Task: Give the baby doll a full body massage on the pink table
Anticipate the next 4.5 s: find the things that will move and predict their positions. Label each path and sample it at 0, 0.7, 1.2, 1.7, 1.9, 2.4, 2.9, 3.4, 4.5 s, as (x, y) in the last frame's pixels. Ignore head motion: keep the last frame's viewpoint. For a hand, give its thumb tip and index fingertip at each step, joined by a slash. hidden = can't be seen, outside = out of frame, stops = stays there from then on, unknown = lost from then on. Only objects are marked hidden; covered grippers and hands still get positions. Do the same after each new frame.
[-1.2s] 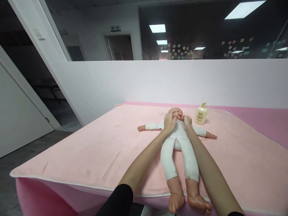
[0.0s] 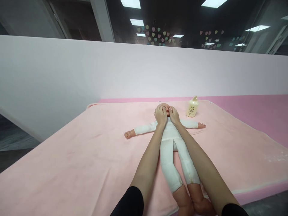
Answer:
left hand: (163, 108)/(165, 106) (165, 108)/(165, 104) (163, 107)/(163, 104) (161, 108)/(163, 104) (164, 107)/(163, 104) (164, 107)/(164, 105) (163, 106)/(163, 105) (159, 107)/(162, 105) (168, 114)/(161, 103)
right hand: (170, 108)/(168, 106) (169, 108)/(167, 105) (168, 108)/(168, 105) (170, 108)/(168, 106) (168, 107)/(168, 107) (170, 106)/(168, 109) (170, 107)/(168, 110) (171, 106)/(167, 108) (166, 114)/(168, 107)

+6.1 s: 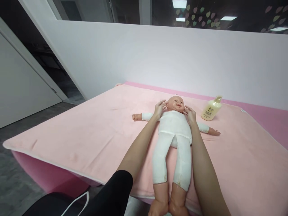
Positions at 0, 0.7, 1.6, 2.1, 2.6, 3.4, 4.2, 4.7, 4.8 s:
baby doll in white bodysuit: (175, 127) (176, 127) (176, 129) (175, 133) stops
yellow lotion pump bottle: (212, 110) (212, 110) (212, 110) (212, 110) (211, 110) (207, 114) (208, 115) stops
left hand: (165, 104)/(166, 100) (160, 123)/(163, 119) (160, 123)/(165, 120) (164, 117)/(169, 114) (173, 122)/(178, 122) (173, 121)/(178, 122) (175, 120)/(179, 120) (208, 91)/(214, 98) (208, 90)/(215, 97)
right hand: (184, 109)/(184, 105) (193, 130)/(188, 126) (194, 130)/(189, 129) (204, 120)/(203, 118) (205, 107)/(220, 103) (202, 114)/(211, 112) (208, 111)/(215, 109) (214, 111)/(215, 98) (213, 112)/(214, 99)

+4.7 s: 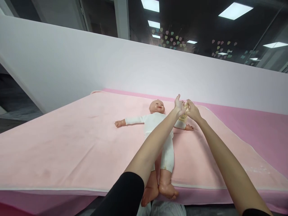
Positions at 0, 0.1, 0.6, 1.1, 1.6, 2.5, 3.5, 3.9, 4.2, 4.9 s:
baby doll in white bodysuit: (158, 125) (158, 125) (158, 125) (158, 125) (156, 128) (156, 130) (160, 130) (157, 131) stops
left hand: (180, 94)/(185, 99) (180, 94)/(186, 99) (166, 129)/(170, 128) (159, 128)/(159, 119) (150, 124)/(150, 119) (158, 125)/(159, 118) (163, 132)/(167, 128) (147, 122)/(143, 114) (157, 128)/(163, 124) (150, 123)/(149, 117)
right hand: (186, 110)/(186, 100) (186, 111)/(186, 101) (179, 119)/(173, 112) (153, 122)/(149, 117) (150, 125)/(151, 120) (157, 123)/(154, 118) (170, 121)/(170, 118) (151, 128)/(149, 121) (157, 124)/(158, 117) (151, 128)/(149, 123)

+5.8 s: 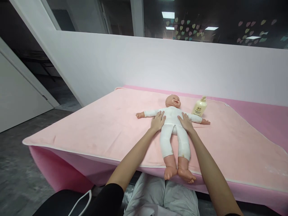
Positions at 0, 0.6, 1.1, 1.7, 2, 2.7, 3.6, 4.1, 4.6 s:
left hand: (165, 116)/(164, 112) (172, 117)/(176, 111) (159, 116)/(158, 110) (161, 115)/(159, 110) (161, 115)/(160, 114) (157, 108)/(155, 105) (167, 116)/(170, 109) (161, 110)/(160, 106) (148, 111)/(149, 109)
right hand: (179, 116)/(183, 113) (173, 114)/(172, 109) (187, 117)/(189, 114) (200, 121)/(202, 117) (191, 118)/(191, 116) (191, 113)/(195, 110) (182, 119)/(177, 112) (184, 116)/(186, 111) (197, 117)/(195, 117)

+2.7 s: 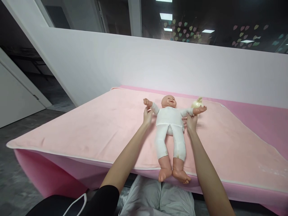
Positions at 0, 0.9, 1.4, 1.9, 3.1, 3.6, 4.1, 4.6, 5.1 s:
left hand: (153, 109)/(151, 105) (164, 116)/(166, 109) (158, 111)/(156, 107) (144, 111)/(146, 110) (144, 111)/(147, 110) (154, 109)/(152, 106) unknown
right hand: (187, 113)/(191, 111) (178, 120)/(174, 112) (181, 117)/(183, 112) (193, 117)/(191, 117) (193, 119)/(192, 118) (188, 114)/(189, 115) (193, 117)/(192, 118) (192, 116)/(192, 116) (181, 117)/(181, 111)

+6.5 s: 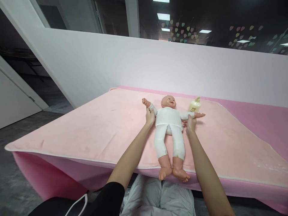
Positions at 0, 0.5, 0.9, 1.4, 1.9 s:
left hand: (153, 108)/(150, 104) (162, 111)/(162, 106) (147, 108)/(146, 105) (162, 111)/(162, 104) unknown
right hand: (188, 115)/(189, 116) (180, 115)/(183, 111) unknown

